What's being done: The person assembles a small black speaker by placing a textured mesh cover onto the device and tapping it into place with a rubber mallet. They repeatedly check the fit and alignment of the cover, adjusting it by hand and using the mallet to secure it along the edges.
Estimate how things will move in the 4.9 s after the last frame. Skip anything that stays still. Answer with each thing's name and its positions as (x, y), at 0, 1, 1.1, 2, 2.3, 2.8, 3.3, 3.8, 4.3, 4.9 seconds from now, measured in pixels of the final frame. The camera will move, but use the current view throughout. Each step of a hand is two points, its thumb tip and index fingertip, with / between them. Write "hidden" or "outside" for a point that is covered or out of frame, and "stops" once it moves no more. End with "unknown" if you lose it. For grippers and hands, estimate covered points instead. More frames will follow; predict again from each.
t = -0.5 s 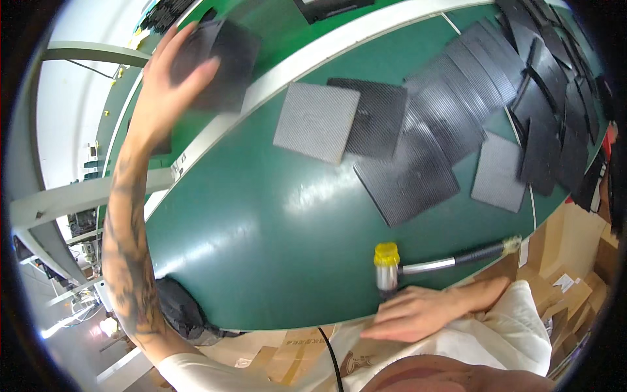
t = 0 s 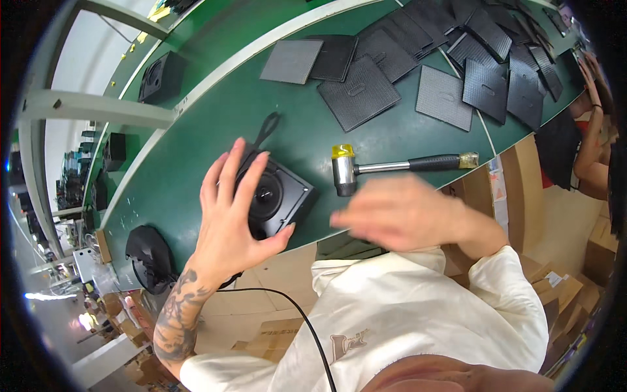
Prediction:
small black speaker: (272, 196) (270, 210) (270, 210) (270, 210) (270, 210) (270, 210) (267, 203) (264, 202) (278, 207) (271, 208)
black mesh cover: (291, 61) (273, 167) (277, 165) (265, 167) (274, 184) (288, 179) (294, 178) (294, 180) (308, 187) (297, 190)
left hand: (276, 230)/(262, 155) (225, 187)/(229, 146) (230, 188)/(238, 153) (216, 176)/(224, 149) (213, 190)/(226, 166) (215, 202)/(230, 195) (250, 204)/(252, 209) (223, 184)/(253, 198) (224, 167)/(257, 192) (232, 172)/(260, 190)
right hand: (358, 227)/(339, 215) (269, 145)/(253, 126) (269, 166)/(254, 141) (258, 188)/(227, 130) (278, 243)/(220, 182) (292, 228)/(247, 196) (294, 233)/(254, 197) (290, 228)/(241, 199) (299, 214)/(259, 198) (287, 232)/(254, 210)

